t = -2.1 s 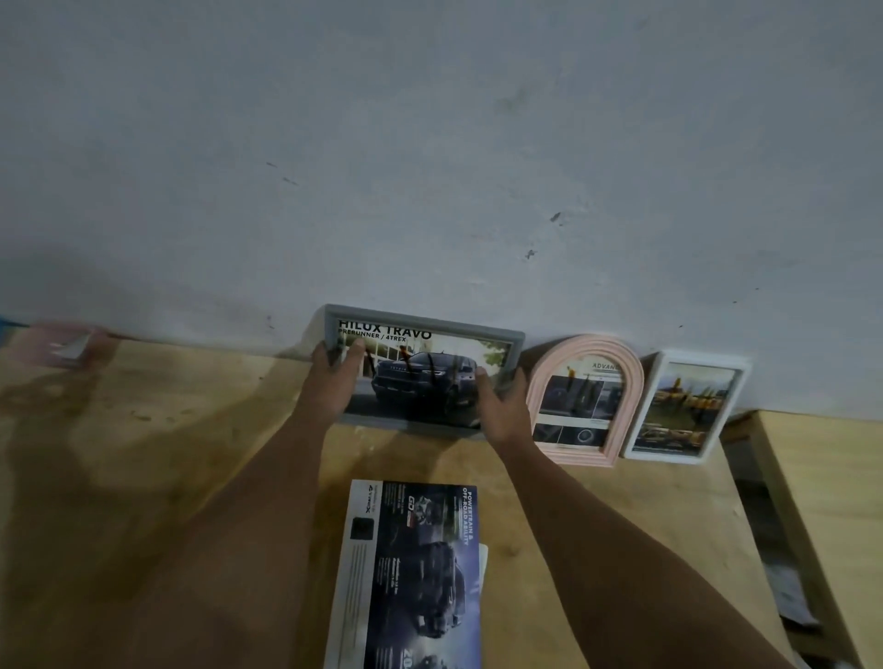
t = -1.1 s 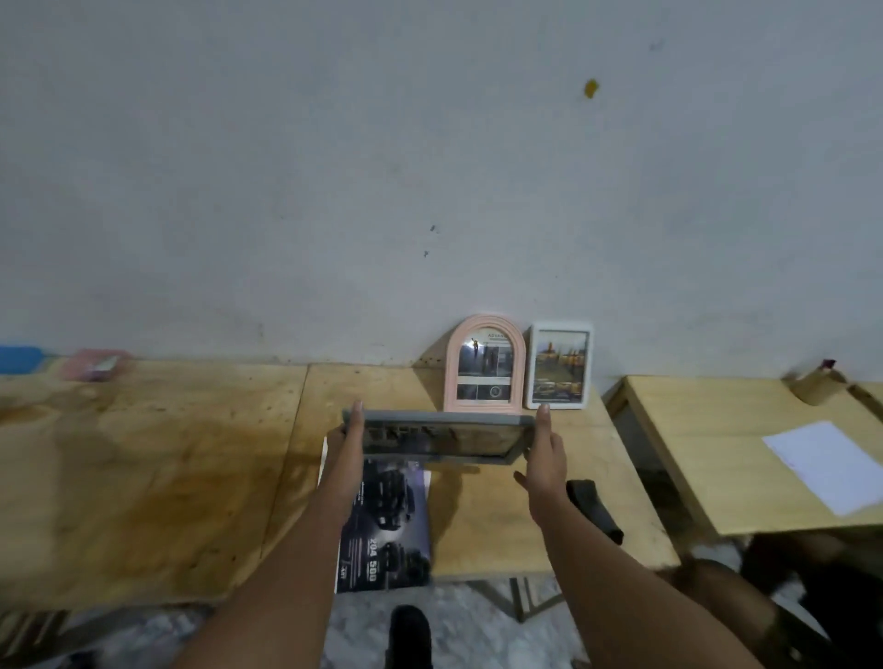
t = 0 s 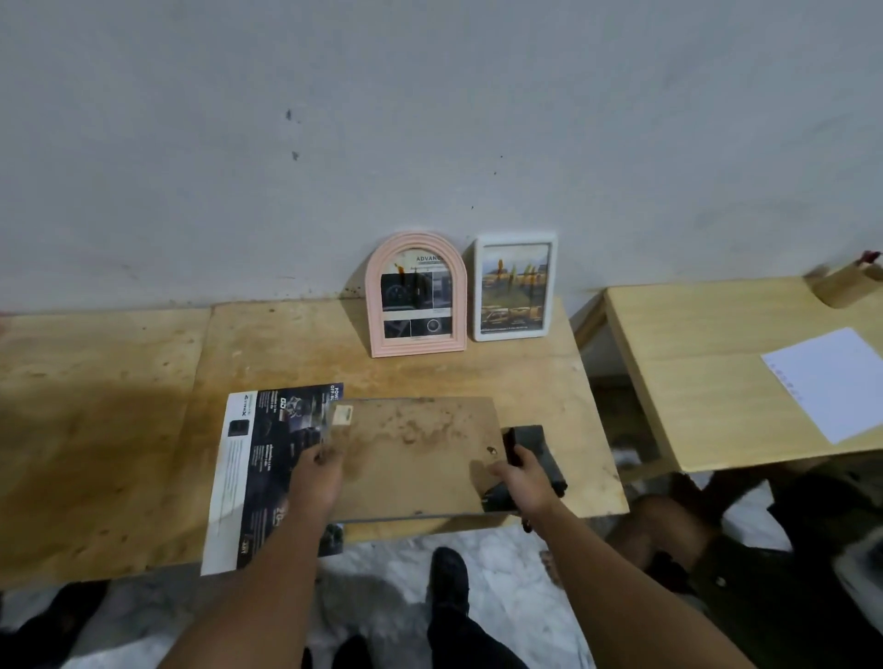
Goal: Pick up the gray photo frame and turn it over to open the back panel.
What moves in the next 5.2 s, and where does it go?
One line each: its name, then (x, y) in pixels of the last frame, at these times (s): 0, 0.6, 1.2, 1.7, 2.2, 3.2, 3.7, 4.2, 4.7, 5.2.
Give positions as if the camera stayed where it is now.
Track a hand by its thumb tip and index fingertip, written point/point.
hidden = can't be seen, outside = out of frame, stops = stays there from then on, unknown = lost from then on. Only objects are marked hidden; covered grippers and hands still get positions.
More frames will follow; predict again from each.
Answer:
gray photo frame: (413, 461) (432, 466) (439, 465) (436, 457) (437, 454) (452, 456) stops
brown back panel: (413, 457) (431, 464) (437, 464) (433, 454) (433, 447) (446, 448) (452, 454) (453, 445) (415, 424) (293, 414)
left hand: (340, 446)/(335, 451) (368, 463)/(363, 466) (381, 460)/(369, 462) (391, 454)/(372, 448) (396, 445)/(362, 439) (409, 441)/(374, 429) (416, 443)/(380, 433) (411, 446)/(381, 438) (322, 439)/(332, 461) (198, 430)/(204, 433)
right hand: (489, 462)/(508, 452) (509, 464)/(511, 450) (514, 469)/(514, 469) (512, 452)/(514, 454) (521, 447)/(518, 444) (527, 462)/(532, 462) (539, 456)/(539, 465) (533, 435)/(535, 444) (502, 407)/(492, 411) (375, 400)/(370, 376)

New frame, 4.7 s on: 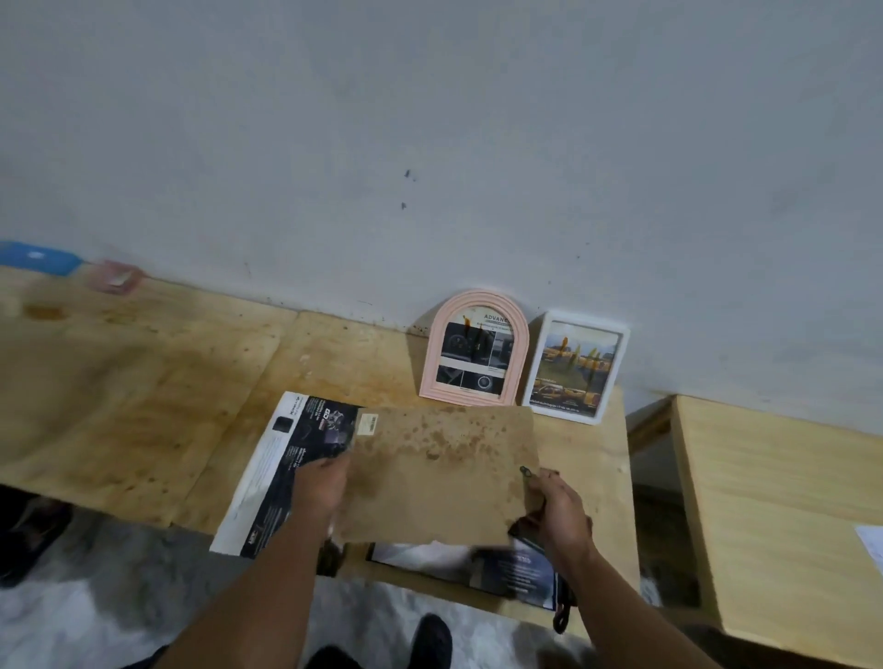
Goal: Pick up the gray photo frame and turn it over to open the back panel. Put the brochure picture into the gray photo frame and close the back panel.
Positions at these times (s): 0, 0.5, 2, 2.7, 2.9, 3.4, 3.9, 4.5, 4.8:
brown back panel: (440, 473) (332, 425) (323, 361) stops
Hilux picture with gray car interior on reverse: (466, 559) (466, 559) (466, 559) (466, 517) (466, 517) (466, 517) (467, 516) (473, 514) (480, 521)
left hand: (351, 458)/(353, 482) (253, 415)/(257, 419) (362, 436)/(365, 426) (422, 519)/(412, 504) (426, 521)/(421, 508) (430, 520)/(422, 512) (440, 517)/(423, 517) (431, 500)/(414, 488) (419, 470)/(404, 469)
right hand: (529, 484)/(518, 485) (408, 437)/(411, 413) (458, 503)/(460, 494) (524, 549)/(549, 525) (519, 549)/(554, 524) (514, 551)/(552, 529) (523, 555)/(546, 529) (551, 532)/(541, 518) (554, 528)/(545, 517)

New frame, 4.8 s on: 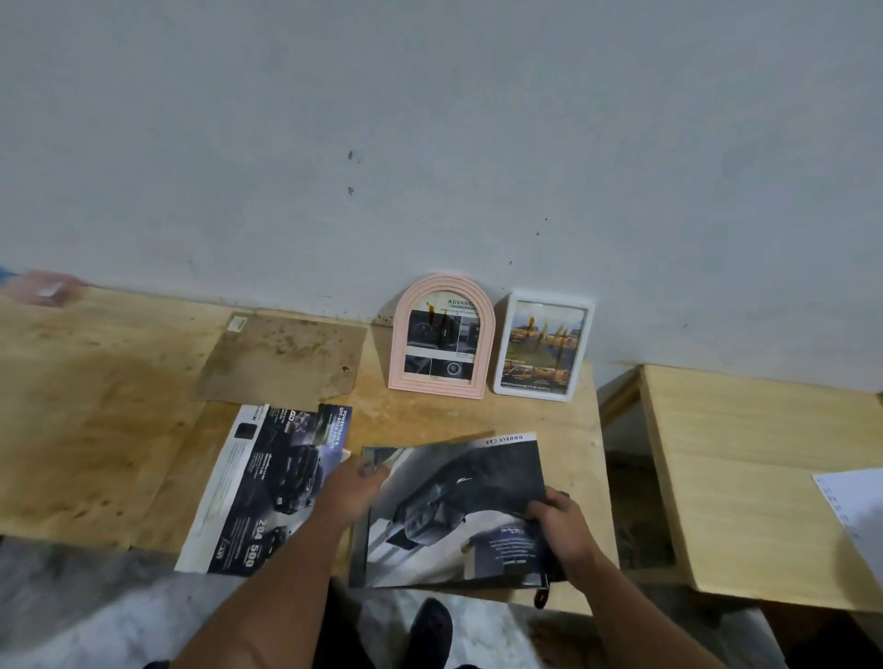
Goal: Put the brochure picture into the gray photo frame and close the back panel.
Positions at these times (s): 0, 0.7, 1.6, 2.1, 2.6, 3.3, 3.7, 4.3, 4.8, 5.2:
Hilux picture with gray car interior on reverse: (455, 510) (291, 432) (154, 457) (155, 462) (155, 460) (144, 465) stops
purple car brochure with white strip: (266, 487) (266, 487) (268, 498) (273, 495) (270, 493) (370, 453) (457, 450) (447, 505) (446, 520) (444, 517)
left hand: (390, 466)/(376, 466) (201, 444)/(206, 447) (163, 491)/(157, 465) (212, 488)/(200, 438) (211, 489)/(200, 439) (263, 430)/(257, 456) (383, 437)/(383, 461) (387, 508)/(377, 464) (379, 535)/(372, 500) (381, 537)/(377, 510)
right hand: (529, 510)/(520, 500) (387, 452)/(383, 446) (296, 440)/(324, 400) (310, 441)/(332, 403) (318, 440)/(320, 410) (427, 429)/(416, 424) (503, 473)/(497, 463) (533, 533)/(531, 532) (529, 577)/(534, 574) (526, 550)/(538, 532)

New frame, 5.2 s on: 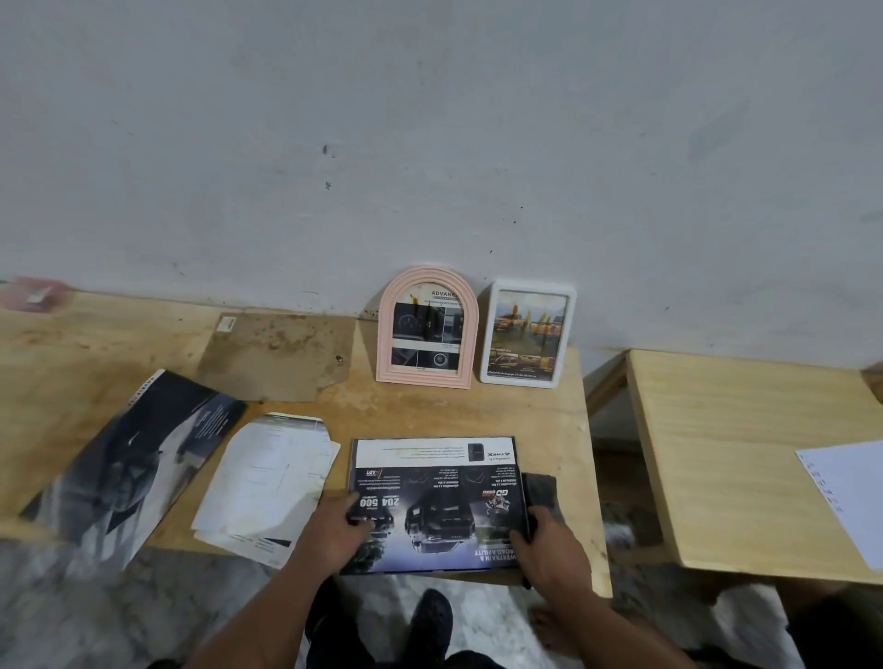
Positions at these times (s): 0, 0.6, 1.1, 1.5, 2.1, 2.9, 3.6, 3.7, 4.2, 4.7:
brown back panel: (277, 356) (277, 356) (277, 356) (277, 356) (276, 355) (271, 330) (399, 423) (421, 455) (433, 502) (428, 500)
left hand: (371, 524)/(367, 499) (368, 532)/(368, 506) (365, 519)/(360, 497) (278, 444)/(266, 423) (221, 389)/(209, 374) (221, 398)/(197, 362) (323, 412)/(316, 413) (350, 449)/(341, 448) (375, 524)/(350, 494) (362, 532)/(356, 501)
right hand: (513, 532)/(524, 515) (491, 514)/(499, 481) (471, 500)/(474, 470) (397, 430)/(401, 411) (314, 367)/(341, 358) (321, 321)/(323, 316) (488, 420)/(492, 399) (512, 449)/(517, 427) (515, 505)/(521, 476) (503, 501)/(521, 473)

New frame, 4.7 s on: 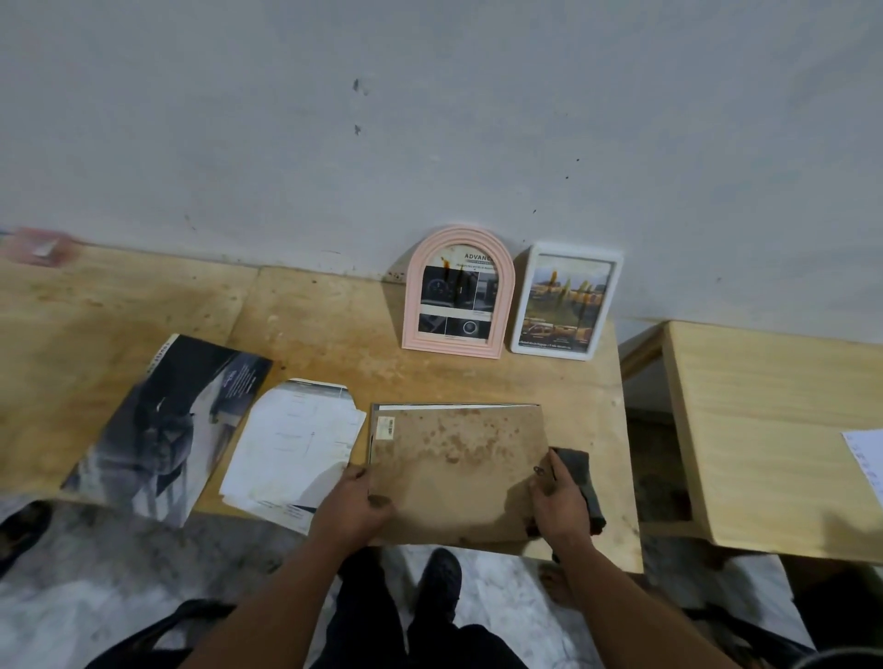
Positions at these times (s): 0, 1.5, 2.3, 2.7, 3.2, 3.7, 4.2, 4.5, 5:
left hand: (393, 506)/(385, 472) (388, 508)/(384, 483) (430, 477)/(420, 421) (431, 472)/(422, 422) (430, 463)/(420, 429) (426, 457)/(416, 419) (429, 491)/(416, 423) (424, 487)/(416, 421) (389, 547)/(386, 482)
right hand: (537, 478)/(555, 449) (511, 474)/(549, 434) (473, 473)/(472, 417) (470, 471)/(471, 421) (462, 472)/(450, 419) (466, 469)/(457, 418) (490, 469)/(494, 409) (492, 478)/(493, 410) (502, 505)/(512, 442)

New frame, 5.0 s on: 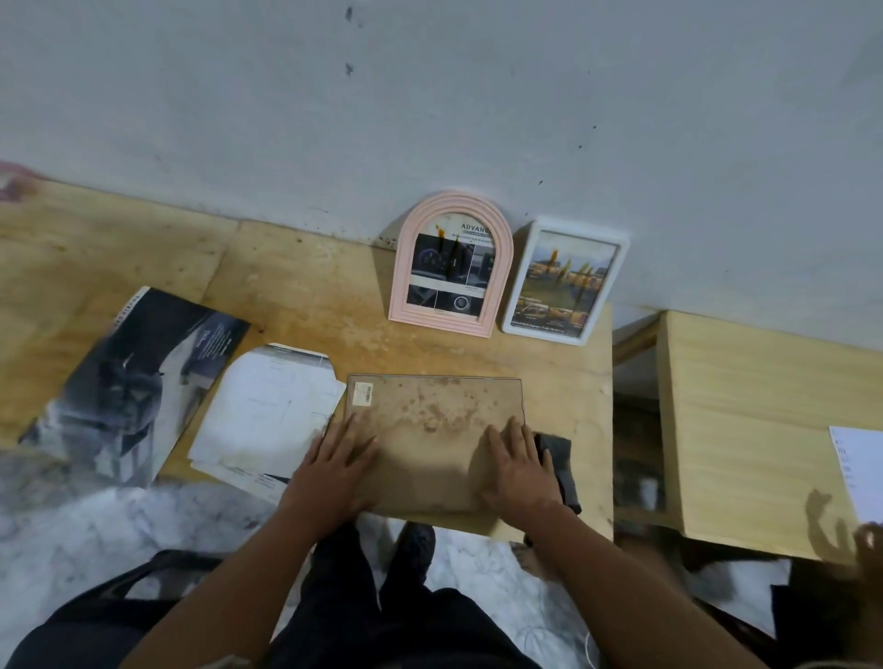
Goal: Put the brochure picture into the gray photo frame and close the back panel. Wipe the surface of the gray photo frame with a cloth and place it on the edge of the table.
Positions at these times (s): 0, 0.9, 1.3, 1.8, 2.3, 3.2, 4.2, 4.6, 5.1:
gray photo frame: (433, 444) (433, 444) (432, 444) (446, 430) (442, 431) (431, 427) (442, 439) (438, 449) (425, 462)
brown back panel: (433, 444) (433, 444) (432, 446) (444, 423) hidden hidden hidden hidden hidden
purple car brochure with white strip: hidden hidden hidden hidden (446, 438) (439, 429) (446, 442) (439, 452) (425, 462)
black folded cloth: (559, 469) (559, 469) (559, 469) (559, 469) (559, 469) (539, 476) (507, 472) (467, 512) (462, 508)
left hand: (362, 521)/(364, 456) (367, 531)/(358, 483) (366, 476)/(352, 447) (327, 439)/(353, 423) (346, 400)/(346, 405) (347, 418)/(348, 423) (369, 435)/(343, 422) (352, 496)/(344, 457) (334, 532)/(325, 480)
right hand: (480, 488)/(495, 424) (492, 478)/(511, 435) (508, 465)/(520, 447) (559, 431)/(541, 425) (542, 426)/(533, 431) (556, 481)/(577, 473) (517, 500)/(511, 464) (470, 527)/(462, 516) (469, 518)/(454, 527)

